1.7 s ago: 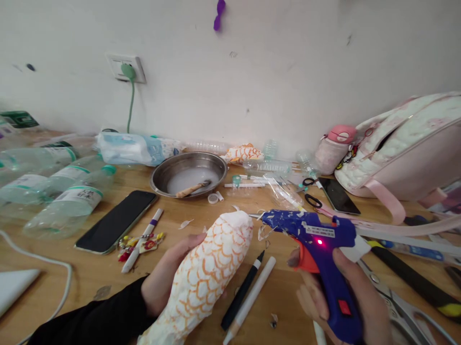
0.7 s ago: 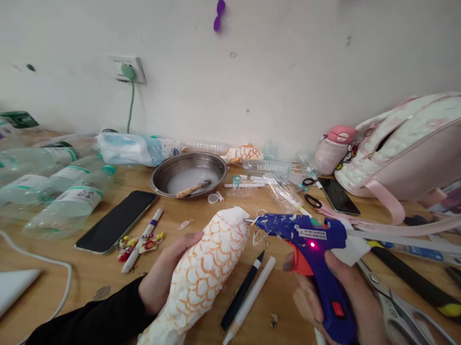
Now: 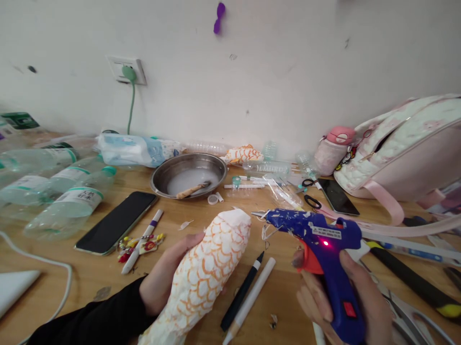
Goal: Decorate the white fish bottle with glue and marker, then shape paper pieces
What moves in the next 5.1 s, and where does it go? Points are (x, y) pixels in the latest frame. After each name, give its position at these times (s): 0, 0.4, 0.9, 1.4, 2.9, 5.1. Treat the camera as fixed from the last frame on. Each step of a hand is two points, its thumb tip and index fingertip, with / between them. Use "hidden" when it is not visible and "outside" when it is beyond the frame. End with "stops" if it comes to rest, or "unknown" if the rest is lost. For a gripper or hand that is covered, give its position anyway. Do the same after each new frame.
white paper-covered fish bottle with orange scales: (203, 275) (202, 273) (202, 271) (188, 225) (205, 229) (207, 263)
blue hot glue gun: (325, 252) (310, 255) (310, 260) (344, 266) (308, 275) (296, 233)
left hand: (208, 238)/(229, 240) (207, 238)/(227, 242) (205, 235)/(225, 238) (188, 229)/(193, 194) (209, 242)/(207, 209) (203, 234)/(214, 220)
right hand: (335, 248)/(309, 267) (319, 252)/(297, 274) (319, 256)/(296, 280) (350, 260)/(303, 275) (310, 264)/(281, 291) (294, 254)/(295, 246)

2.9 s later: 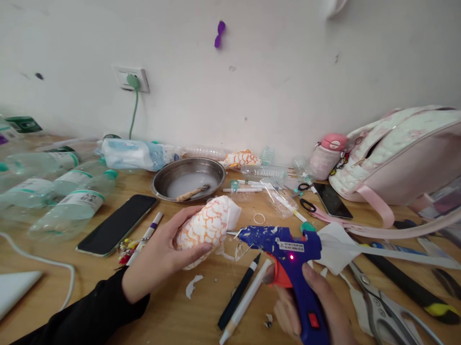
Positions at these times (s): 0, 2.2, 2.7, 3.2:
white paper-covered fish bottle with orange scales: (204, 230) (206, 262) (203, 265) (204, 267)
blue hot glue gun: (291, 263) (289, 233) stops
left hand: (208, 242)/(206, 211) (202, 234)/(212, 222) (199, 229)/(218, 226) (206, 253)/(223, 231)
right hand: (301, 260)/(274, 286) (289, 254)/(290, 247) (289, 279)/(295, 268) (243, 288)/(224, 237)

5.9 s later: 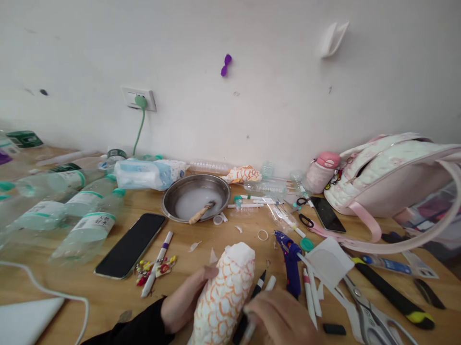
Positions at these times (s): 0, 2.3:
white paper-covered fish bottle with orange scales: (223, 296) (214, 292)
left hand: (219, 270)/(237, 265) (215, 259)/(231, 266)
right hand: (265, 309)/(251, 316) (273, 328)/(270, 341)

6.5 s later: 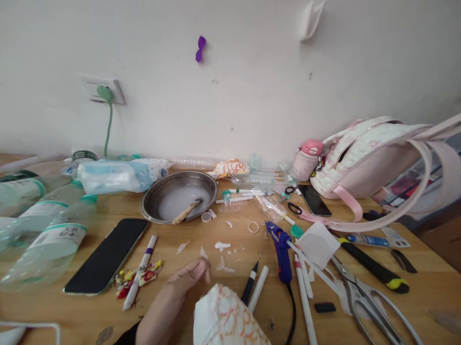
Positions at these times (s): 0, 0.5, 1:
left hand: (206, 262)/(203, 283) (201, 252)/(192, 274) (215, 276)/(216, 299)

